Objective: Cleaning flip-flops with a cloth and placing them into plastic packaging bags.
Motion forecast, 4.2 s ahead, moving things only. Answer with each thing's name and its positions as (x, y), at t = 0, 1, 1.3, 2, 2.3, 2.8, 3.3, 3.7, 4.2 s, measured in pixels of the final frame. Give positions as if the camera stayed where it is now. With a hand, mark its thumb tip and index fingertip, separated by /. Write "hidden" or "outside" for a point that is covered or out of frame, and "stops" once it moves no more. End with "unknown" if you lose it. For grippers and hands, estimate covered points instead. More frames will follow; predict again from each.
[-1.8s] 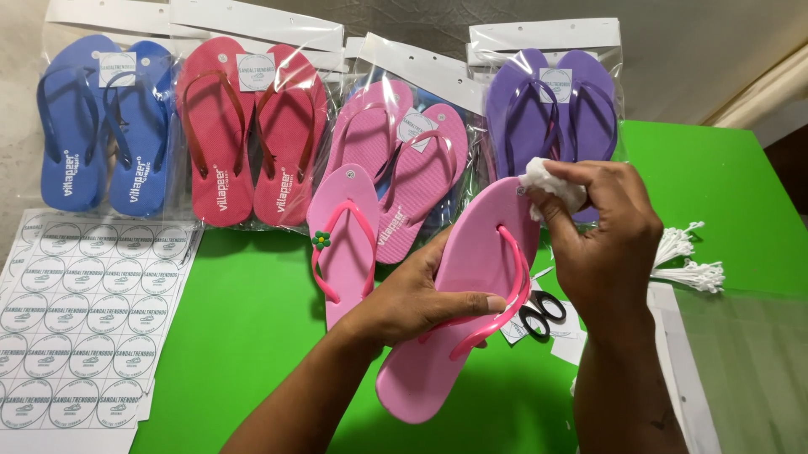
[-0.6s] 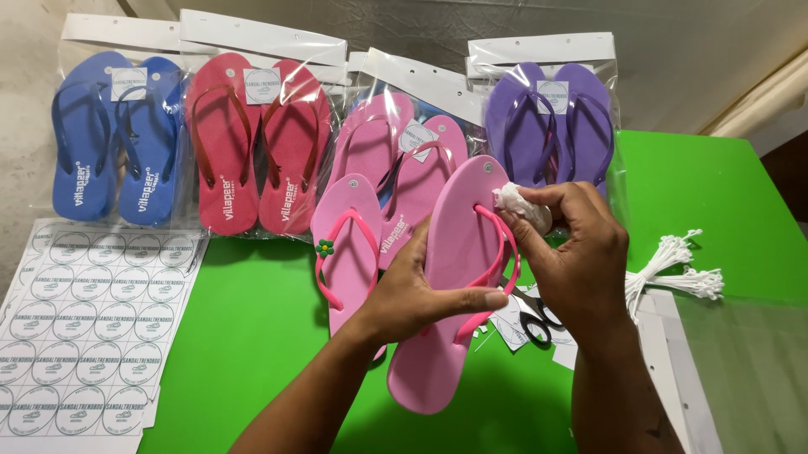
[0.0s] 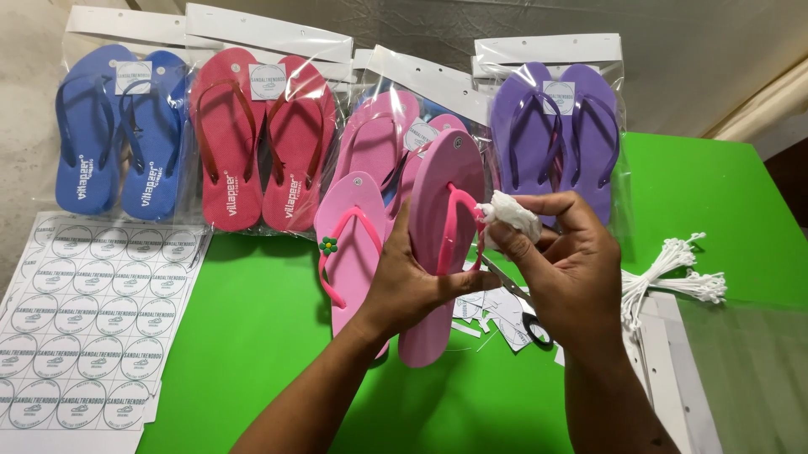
pink flip-flop with pink flower: (439, 247) (464, 285) (452, 267) (465, 286) (466, 281) (432, 247) (378, 221) (345, 211) (364, 214)
crumpled white cloth: (511, 216) (523, 200) (535, 200) (532, 190) (554, 181) (451, 239) (422, 272) (431, 279) (447, 259)
left hand: (493, 281)/(450, 189) (468, 270)/(482, 224) (451, 257)/(455, 214) (473, 269)/(485, 229) (485, 279)/(480, 226) (416, 212)/(415, 181) (348, 201)/(331, 164) (298, 198)/(298, 176) (311, 194)/(351, 168)
right hand: (493, 232)/(513, 210) (506, 207)/(524, 185) (520, 208)/(542, 186) (514, 191)/(532, 173) (540, 178)/(560, 163) (438, 248)/(447, 220) (412, 278)/(409, 253) (419, 292)/(426, 268) (433, 267)/(439, 247)

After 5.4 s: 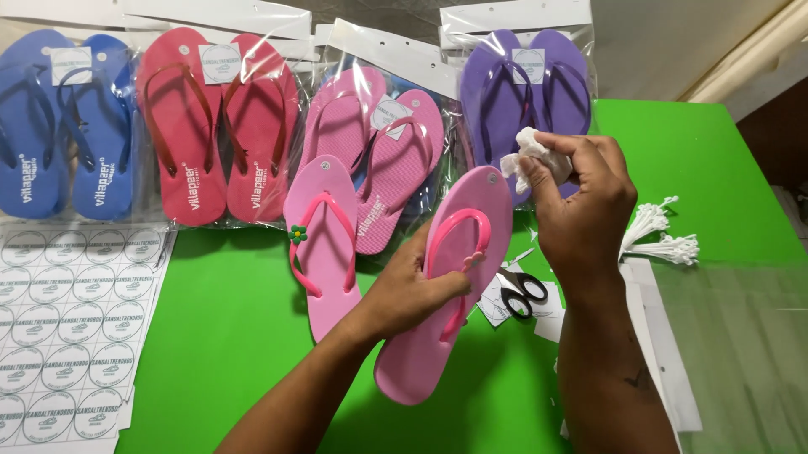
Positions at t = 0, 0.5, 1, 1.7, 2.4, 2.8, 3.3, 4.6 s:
pink flip-flop with pink flower: (451, 285) (441, 259) (444, 260) (453, 249) (444, 259) (448, 261) (441, 269) (475, 256)
pink flip-flop with green flower: (326, 250) (326, 250) (326, 250) (337, 271) (370, 276) (360, 269) (351, 281) (407, 258)
crumpled white cloth: (534, 161) hidden hidden hidden (554, 258) stops
left hand: (462, 281)/(475, 237) (416, 203)/(427, 184) (436, 213)/(433, 198) (327, 202)/(291, 186) (349, 191)/(341, 191) (349, 182)/(334, 167) (358, 190)/(344, 178) (376, 234)/(377, 196)
right hand: (525, 154)/(539, 136) (493, 164)/(470, 165) (443, 217)/(437, 222) (464, 187)/(460, 199) (430, 197)/(443, 212) (440, 190)/(454, 214) (443, 195)/(459, 216) (470, 186)/(466, 191)

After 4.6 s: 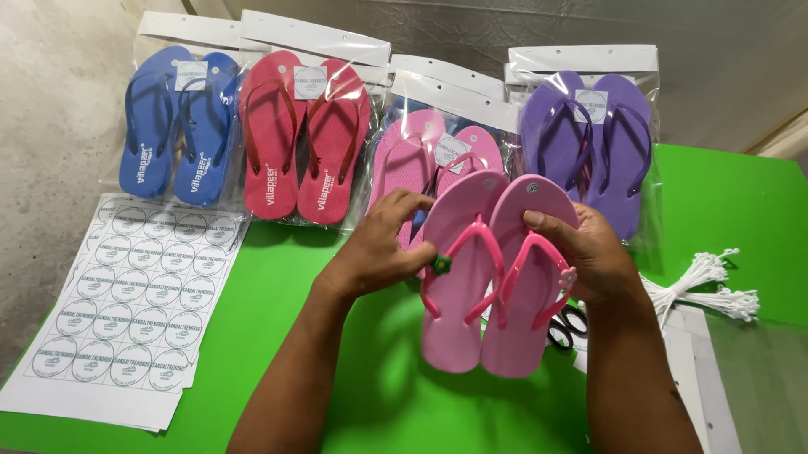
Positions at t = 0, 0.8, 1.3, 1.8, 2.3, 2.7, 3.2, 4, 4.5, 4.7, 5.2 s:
pink flip-flop with pink flower: (525, 277) (562, 266) (586, 312) (495, 384) (495, 384) (495, 384) (499, 373) (479, 213) (488, 216) stops
pink flip-flop with green flower: (460, 271) (463, 335) (467, 355) (429, 377) (427, 376) (427, 376) (430, 366) (427, 210) stops
clear plastic bag with white header: (757, 391) (757, 391) (757, 391) (757, 391) (757, 391) (757, 391) (757, 391) outside (610, 333) (400, 415) (391, 387)
left hand: (432, 246)/(436, 212) (459, 300)/(443, 294) (459, 330)/(444, 326) (434, 350)/(411, 321) (419, 279)/(412, 239) (416, 260)/(406, 225) (478, 356)/(464, 308) (483, 212)/(441, 168) (336, 333)/(345, 295) (212, 372)/(276, 317) outside/(411, 385)
right hand: (527, 212)/(522, 217) (593, 171)/(591, 189) (632, 212)/(613, 198) (528, 294)/(525, 282) (502, 326)/(511, 324) (568, 326)/(587, 311) (662, 389)/(691, 384) (740, 421)/(737, 422) (514, 402)/(498, 407) (458, 414)/(446, 421) (463, 416)/(455, 427)

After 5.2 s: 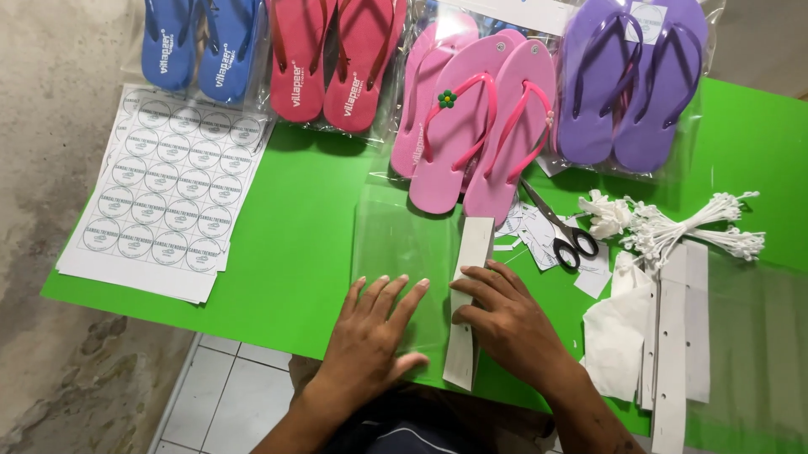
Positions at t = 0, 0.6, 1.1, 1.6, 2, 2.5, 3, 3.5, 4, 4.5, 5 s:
pink flip-flop with pink flower: (513, 134) (513, 134) (513, 134) (513, 134) (513, 134) (529, 131) (541, 138) (534, 160) (508, 223) (500, 230) (495, 228)
pink flip-flop with green flower: (458, 124) (458, 124) (458, 124) (458, 124) (458, 124) (458, 124) (466, 126) (485, 122) (520, 159) (508, 162) (489, 161)
clear plastic bag with white header: (410, 277) (388, 284) stops
left hand: (427, 363)/(424, 284) (264, 312)/(229, 294) (394, 266)/(392, 228) (363, 259)/(336, 211) (417, 265)/(397, 215) (416, 217)/(392, 190) (442, 176)/(434, 171) (479, 199)/(459, 170) (450, 185)/(445, 173) (439, 168)/(433, 169) (422, 162)/(413, 164)
right hand: (468, 314)/(461, 321) (500, 322)/(478, 322) (387, 281)/(404, 234) (438, 287)/(470, 238) (404, 298)/(426, 240) (506, 211)/(541, 190) (528, 175)/(519, 201) (530, 192)/(506, 211) (583, 191)/(600, 167) (593, 190)/(618, 159) (546, 209)/(593, 152)

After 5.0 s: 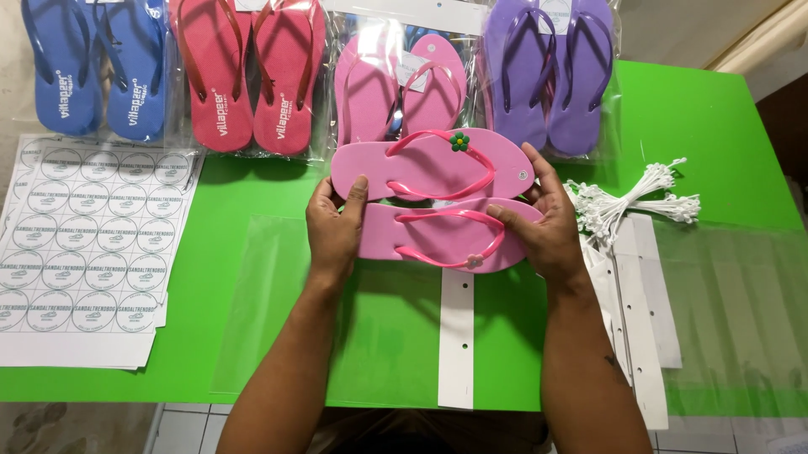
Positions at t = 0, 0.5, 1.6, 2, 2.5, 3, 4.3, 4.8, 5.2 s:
pink flip-flop with pink flower: (451, 233) (466, 247) (617, 296) (589, 345) (586, 362) (556, 363) (421, 313) (410, 330) (389, 312)
pink flip-flop with green flower: (433, 166) (457, 178) (650, 237) (594, 267) (576, 291) (550, 289) (429, 262) (423, 274) (410, 253)
clear plastic bag with white header: (347, 310) (347, 310) (344, 313) (341, 314) (347, 303) (363, 292) (359, 283) (353, 289) (363, 296)
left hand: (365, 177)/(356, 181) (385, 180)/(378, 181) (450, 313)/(477, 309) (438, 300)/(454, 261) (430, 289)/(441, 223) (452, 282)/(467, 214) (458, 321)/(455, 266) (455, 339)/(444, 293) (467, 345)/(485, 298)
right hand: (496, 206)/(531, 144) (524, 216)/(563, 154) (687, 301)/(755, 274) (663, 328)/(684, 269) (637, 334)/(659, 269) (589, 338)/(634, 272) (488, 322)/(530, 282) (506, 299)/(483, 296) (481, 295)/(467, 277)

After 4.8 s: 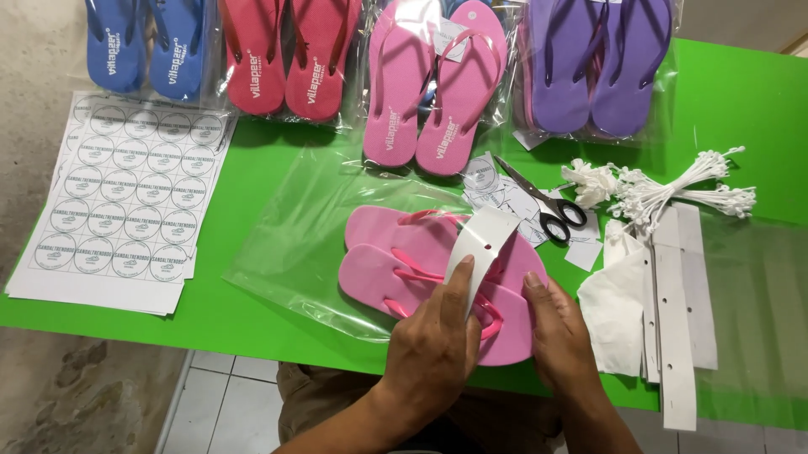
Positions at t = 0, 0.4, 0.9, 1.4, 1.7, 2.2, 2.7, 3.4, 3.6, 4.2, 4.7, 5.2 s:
pink flip-flop with pink flower: (427, 300) (407, 281) (380, 288) (389, 290) (392, 301) (389, 302) (383, 302) (389, 301) stops
pink flip-flop with green flower: (444, 246) (432, 225) (389, 225) (396, 228) (395, 231) (395, 231) (385, 232) stops
clear plastic bag with white header: (372, 252) (382, 260) (398, 269) (399, 272) (400, 275) (397, 273) (386, 273) stops
small square paper logo label: (480, 174) (480, 174) (480, 174) (480, 174) (480, 174) (480, 174) (480, 174) (480, 174) (480, 174) (483, 174) (514, 165) (511, 172)
left hand: (472, 311)/(464, 261) (484, 317)/(507, 270) (533, 329)/(551, 283) (391, 229)/(371, 201) (402, 234)/(375, 202) (398, 232)/(370, 200) (382, 242)/(349, 200) (381, 236)/(343, 201) (441, 247)/(411, 200) (468, 259)/(438, 217) (467, 256)/(437, 216) (476, 232)/(450, 197)
right hand: (528, 276)/(505, 274) (503, 273)/(490, 254) (450, 261)/(445, 226) (458, 272)/(467, 278) (465, 289)/(469, 301) (449, 313)/(456, 310) (449, 309)/(444, 262) (478, 298)/(482, 268) (540, 233)/(535, 223) (498, 189)/(502, 189) (536, 177)/(537, 162) (526, 189)/(524, 198)

